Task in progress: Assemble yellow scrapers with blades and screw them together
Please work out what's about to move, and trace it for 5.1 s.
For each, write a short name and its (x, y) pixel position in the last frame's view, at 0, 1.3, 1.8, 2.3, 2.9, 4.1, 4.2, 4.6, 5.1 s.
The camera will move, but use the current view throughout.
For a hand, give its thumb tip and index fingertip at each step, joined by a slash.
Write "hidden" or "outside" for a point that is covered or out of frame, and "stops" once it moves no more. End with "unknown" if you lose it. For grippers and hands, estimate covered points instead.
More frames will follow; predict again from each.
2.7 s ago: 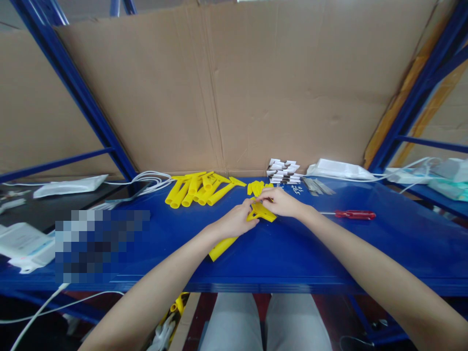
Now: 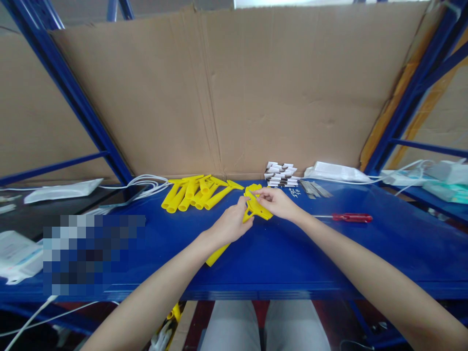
yellow scraper with blade: (242, 220) (242, 220) (238, 217) (238, 218) (241, 218) (249, 213) (249, 213) (252, 209) (229, 224)
left hand: (252, 218)/(251, 203) (252, 215)/(252, 199) (247, 213)/(248, 196) (246, 212)/(249, 199) (252, 214)/(256, 202) (250, 215)/(252, 198) (250, 215)/(252, 199) (248, 214)/(250, 198) (252, 205)/(250, 208)
right hand: (257, 200)/(248, 195) (254, 198)/(255, 201) (257, 203)/(260, 205) (257, 200)/(261, 204) (255, 197)/(257, 202) (255, 199)/(256, 204) (255, 199)/(256, 204) (253, 199)/(255, 205) (295, 185)/(292, 189)

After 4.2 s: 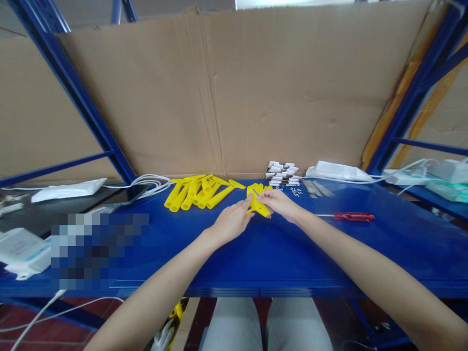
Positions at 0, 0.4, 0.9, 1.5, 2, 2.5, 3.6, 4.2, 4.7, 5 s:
yellow scraper with blade: (251, 212) (254, 208) (231, 222) (234, 217) stops
small silver screw: hidden hidden hidden hidden hidden hidden hidden (296, 193) (284, 191) (270, 190)
left hand: (251, 214)/(253, 198) (250, 212)/(252, 197) (253, 204)/(251, 207) (247, 196)/(242, 199) (247, 198)/(242, 200) (247, 198)/(244, 200) (249, 199)/(244, 205) (250, 200)/(245, 205) (252, 200)/(246, 204) (247, 199)/(245, 202)
right hand: (256, 198)/(257, 203) (254, 198)/(256, 204) (296, 184)/(294, 188) (297, 194)/(297, 197) (301, 194)/(298, 197) (300, 195)/(298, 197) (301, 196)/(297, 199) (304, 199)/(297, 202) (287, 194)/(284, 195) (270, 194)/(269, 193)

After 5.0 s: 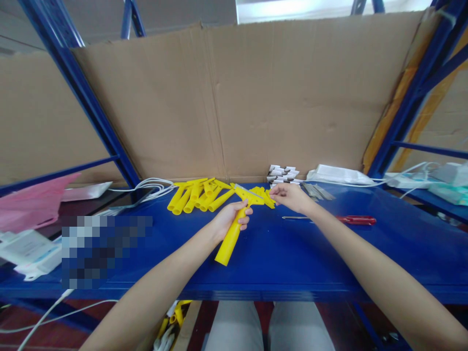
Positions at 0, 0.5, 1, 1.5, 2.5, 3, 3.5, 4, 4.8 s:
red-handled screwdriver: (340, 219) (340, 219) (340, 219) (340, 219) (340, 219) (340, 219) (340, 219) (340, 219) (318, 203)
small silver screw: (271, 193) (260, 197) (258, 197) (259, 196) (257, 197) (256, 196) (256, 194) hidden hidden
left hand: (248, 202)/(246, 205) (249, 202)/(250, 206) (249, 200)/(249, 205) (249, 200)/(248, 205) (246, 200)/(247, 205) (245, 199)/(245, 202) (244, 198)/(246, 202) (238, 194)/(239, 197) (241, 192)/(238, 198)
right hand: (271, 197)/(270, 197) (258, 195)/(260, 196) (258, 196)/(259, 199) (260, 196)/(258, 200) (263, 197)/(256, 199) (263, 196)/(254, 198) (263, 197)/(253, 195) (315, 195)/(314, 198) (320, 205)/(319, 205)

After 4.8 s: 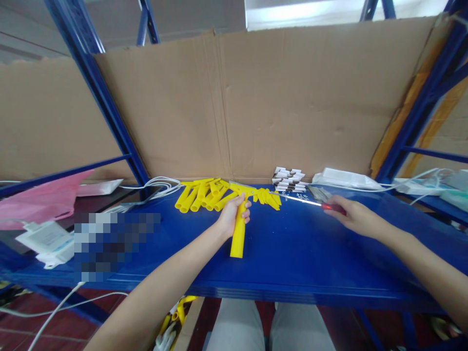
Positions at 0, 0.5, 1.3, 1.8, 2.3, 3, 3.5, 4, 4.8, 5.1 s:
yellow scraper with blade: (240, 217) (242, 219) (241, 217) (240, 217) (233, 212) (227, 204) (232, 197) stops
red-handled screwdriver: (323, 206) (312, 203) (312, 199) (314, 200) (309, 196) (298, 202) (297, 208) (298, 206) stops
left hand: (246, 193)/(243, 198) (248, 196)/(246, 201) (249, 195)/(247, 200) (250, 195)/(247, 202) (248, 191)/(243, 202) (243, 192)/(235, 200) (241, 192)/(234, 202) (242, 193)/(242, 194) (240, 190)/(242, 185) (242, 192)/(243, 184)
right hand: (325, 209)/(324, 208) (316, 207)/(314, 204) (317, 203)/(317, 204) (322, 202)/(320, 203) (312, 200)/(311, 199) (299, 205)/(302, 208) (297, 212)/(302, 212) (300, 210)/(301, 208) (298, 207)/(298, 206) (302, 206)/(303, 203)

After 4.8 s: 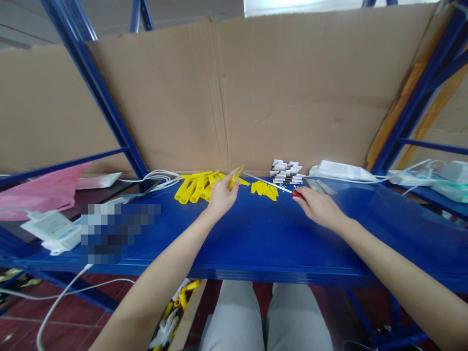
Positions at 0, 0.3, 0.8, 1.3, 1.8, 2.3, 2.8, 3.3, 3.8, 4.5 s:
right hand: (294, 197)/(294, 196) (297, 196)/(299, 194) (297, 196)/(299, 195) (297, 197)/(299, 196) (296, 198)/(298, 193) (291, 202)/(293, 203) stops

